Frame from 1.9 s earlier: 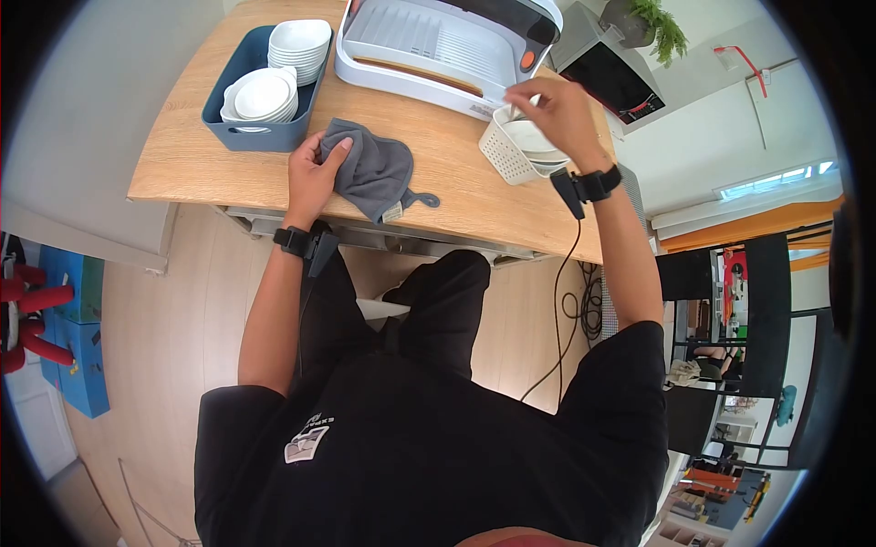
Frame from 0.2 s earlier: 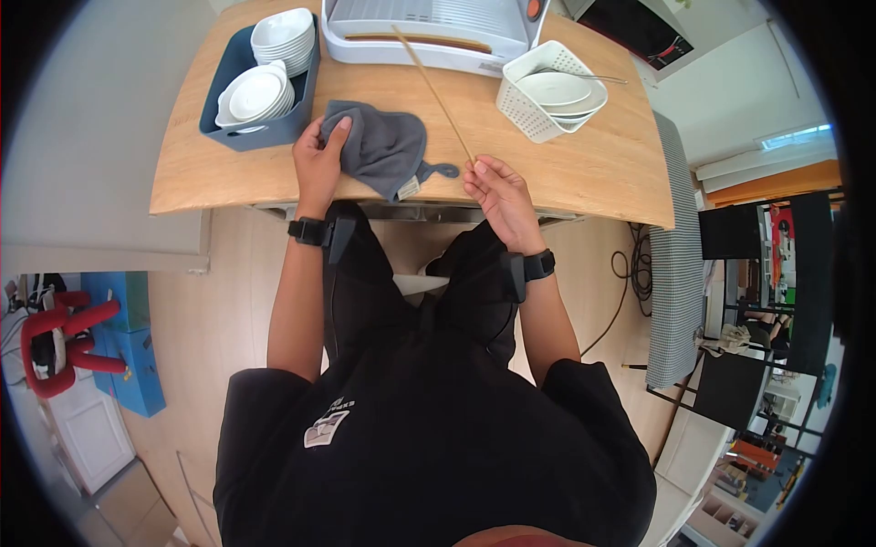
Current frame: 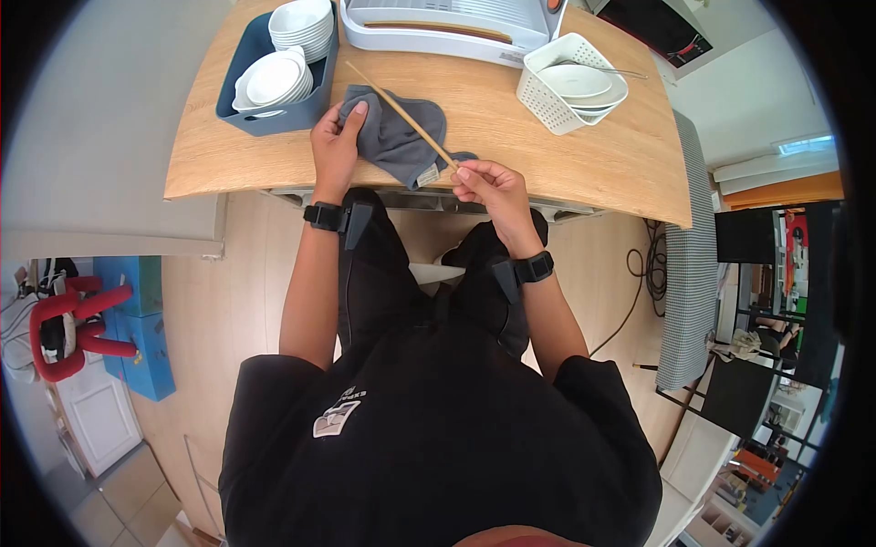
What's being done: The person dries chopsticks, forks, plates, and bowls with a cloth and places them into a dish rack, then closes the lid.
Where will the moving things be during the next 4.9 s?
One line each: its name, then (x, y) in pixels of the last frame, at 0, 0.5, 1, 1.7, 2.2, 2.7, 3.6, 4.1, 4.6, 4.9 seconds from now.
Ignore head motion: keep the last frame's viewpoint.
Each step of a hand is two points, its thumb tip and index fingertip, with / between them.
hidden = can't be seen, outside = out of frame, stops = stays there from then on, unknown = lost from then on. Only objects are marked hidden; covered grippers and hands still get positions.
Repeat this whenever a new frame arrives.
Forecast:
gray cloth: (398, 137) (410, 141) (440, 160) (426, 150) (449, 165) (471, 219) (475, 207) (447, 183) (473, 178) (467, 175)
wooden chopstick: (404, 116) (387, 118) (376, 109) (396, 128) (415, 131) (530, 166) (462, 155) (389, 137) (417, 144) (419, 146)
left hand: (362, 104)/(364, 99) (381, 110)/(384, 105) (423, 135)/(422, 129) (386, 121)/(393, 113) (421, 135)/(427, 130) (480, 224)/(480, 206) (469, 197)/(469, 189) (413, 161)/(420, 162) (449, 170)/(452, 158) (438, 156)/(445, 151)
right hand: (465, 169)/(458, 164) (441, 173)/(439, 166) (453, 167)/(460, 159) (466, 178)/(472, 176) (478, 193)/(484, 193) (530, 158)/(518, 158) (523, 154)/(507, 139) (589, 217)/(570, 224) (465, 227)/(468, 222) (481, 218)/(480, 218)

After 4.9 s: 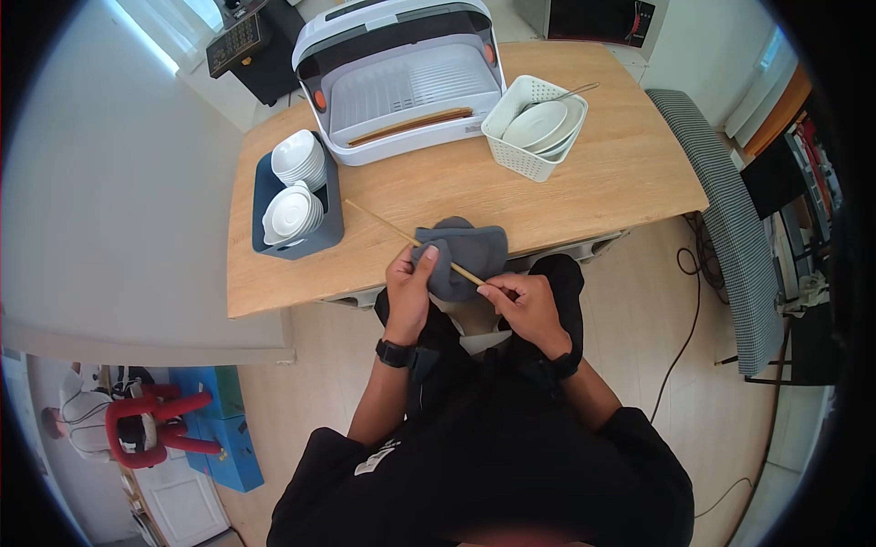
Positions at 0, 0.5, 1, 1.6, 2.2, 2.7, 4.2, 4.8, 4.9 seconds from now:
gray cloth: (461, 256) (402, 238) (408, 240) (406, 241) (406, 241) (406, 242) (428, 273) (476, 290) (459, 279)
wooden chopstick: (416, 243) (571, 164) (461, 122) (409, 126) (409, 126) (409, 126) hidden hidden hidden
metal fork: (563, 96) (563, 96) (563, 96) (563, 95) (564, 94) (580, 55) (470, 286) stops
left hand: (431, 248)/(438, 241) (355, 215)/(362, 214) (370, 218)/(371, 215) (369, 218)/(373, 217) (368, 217)/(373, 218) (366, 216)/(372, 218) (388, 259)/(400, 249) (445, 272)/(448, 261) (434, 266)/(435, 255)
right hand: (484, 288)/(486, 288) (627, 232)/(617, 231) (542, 121)/(539, 121) (496, 85)/(504, 72) (594, 83)/(597, 79) (609, 50)/(611, 46) (524, 335)/(516, 332) stops

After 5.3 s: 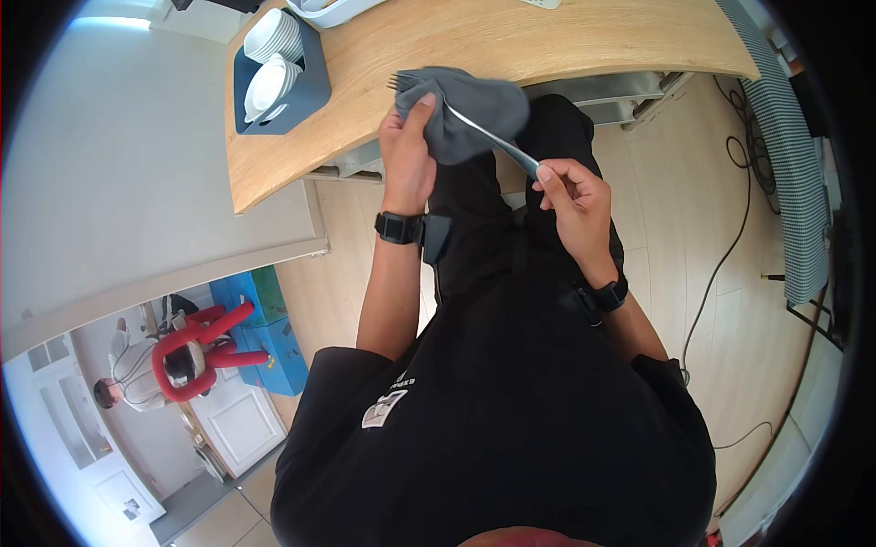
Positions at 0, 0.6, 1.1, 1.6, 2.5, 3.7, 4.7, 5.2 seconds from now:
gray cloth: (468, 114) (522, 152) (526, 185) (485, 132) (430, 115) (365, 87) (394, 88) (393, 88)
metal fork: (472, 124) (521, 132) (553, 124) (564, 131) (483, 136) (473, 20) outside outside
left hand: (422, 97)/(429, 85) (521, 153)/(521, 138) (527, 182)/(528, 164) (477, 123)/(478, 109) (415, 94)/(413, 89) (312, 84)/(324, 76) (352, 79)/(353, 76) (350, 77)/(351, 74)
right hand: (540, 170)/(534, 170) (555, 123)/(555, 116) (576, 92)/(567, 96) (573, 95)/(569, 109) (540, 130)/(533, 143) (580, 52)/(564, 64) outside outside

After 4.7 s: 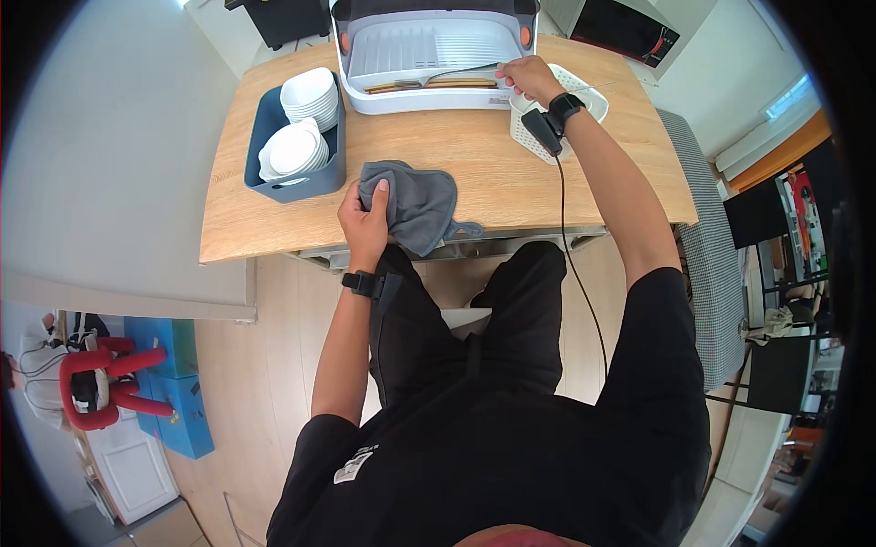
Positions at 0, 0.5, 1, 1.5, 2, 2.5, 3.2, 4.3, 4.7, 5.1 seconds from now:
gray cloth: (415, 204) (415, 204) (416, 203) (416, 205) (416, 203) (442, 206) (455, 215) (498, 249) (487, 275) (479, 231)
metal fork: (581, 93) (581, 93) (583, 92) (595, 71) (495, 135) (449, 208) (449, 209) (495, 253) (542, 225) (531, 234)
left hand: (383, 182)/(380, 177) (383, 180)/(381, 175) (384, 180)/(380, 175) (382, 180)/(380, 176) (358, 178)/(382, 169) (409, 193)/(425, 185) (443, 208)/(450, 197) (496, 252)/(497, 243) (488, 267)/(494, 251) (476, 224)/(481, 213)
right hand: (496, 66)/(498, 79) (597, 51)/(604, 64) (610, 74)/(610, 90) (631, 63)/(627, 79) (587, 118)/(576, 144) (512, 231)/(502, 250) (499, 252)/(489, 264) (520, 218)/(516, 215) (592, 185)/(592, 199) (569, 188)/(572, 208)

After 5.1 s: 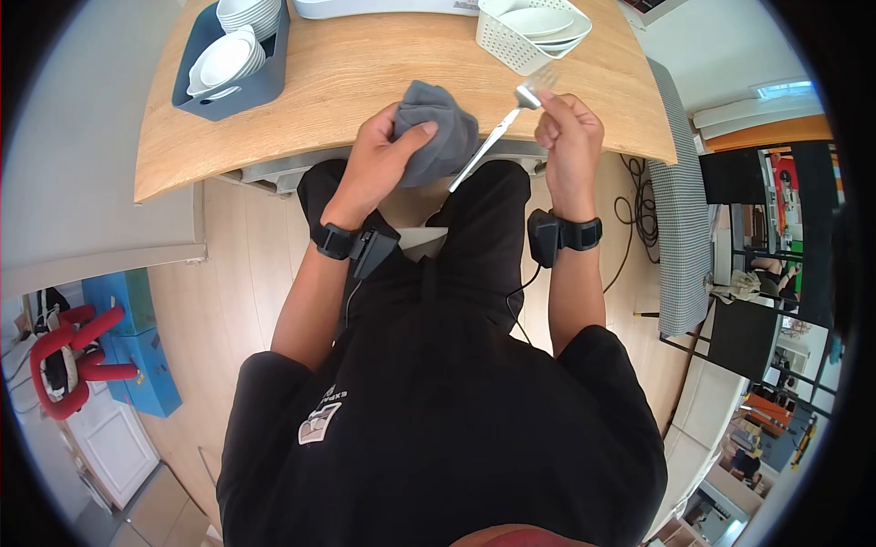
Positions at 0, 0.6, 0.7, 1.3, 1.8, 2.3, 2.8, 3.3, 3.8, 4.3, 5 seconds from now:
gray cloth: (435, 133) (422, 121) (423, 120) (431, 135) (429, 140) (409, 128) (402, 119) (447, 147) (464, 171) (472, 201) (472, 163)
metal fork: (501, 129) (407, 110) (402, 108) (413, 117) (410, 126) (410, 150) (415, 164) (438, 153) (474, 164) (528, 181) (484, 163)
left hand: (431, 124)/(438, 114) (411, 105)/(417, 96) (404, 103)/(410, 95) (413, 119)/(418, 111) (397, 113)/(408, 106) (378, 110)/(388, 100) (386, 111)/(388, 95) (429, 141)/(435, 116) (461, 181)/(466, 161) (462, 213)/(470, 192) (488, 169)/(487, 143)
right hand: (546, 92)/(549, 114) (482, 129)/(465, 148) (467, 155)/(445, 184) (460, 172)/(445, 196) (448, 189)/(438, 205) (449, 213)/(442, 225) (449, 227)/(443, 240) (450, 219)/(449, 228) (496, 186)/(494, 184) (578, 158)/(564, 175) (490, 147)/(489, 134)

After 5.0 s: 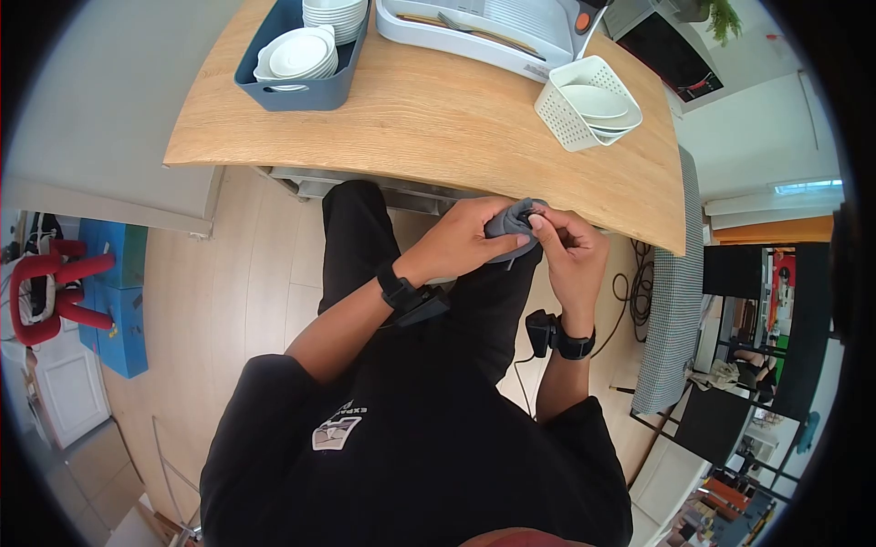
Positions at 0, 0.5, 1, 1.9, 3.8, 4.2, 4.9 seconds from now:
gray cloth: (512, 230) (476, 178) (422, 147) (405, 146) stops
metal fork: (523, 232) (473, 167) (502, 136) (501, 18) (485, 13) (479, 19) (457, 14)
left hand: (526, 240)/(529, 214) (461, 155)/(470, 152) (400, 116)/(410, 117) (389, 115)/(385, 109) stops
right hand: (533, 219)/(534, 207) (514, 231)/(514, 224) (571, 169)/(557, 175) (559, 17)/(555, 27) (537, 8)/(535, 19) (529, 18)/(529, 31) (510, 18)/(505, 17)

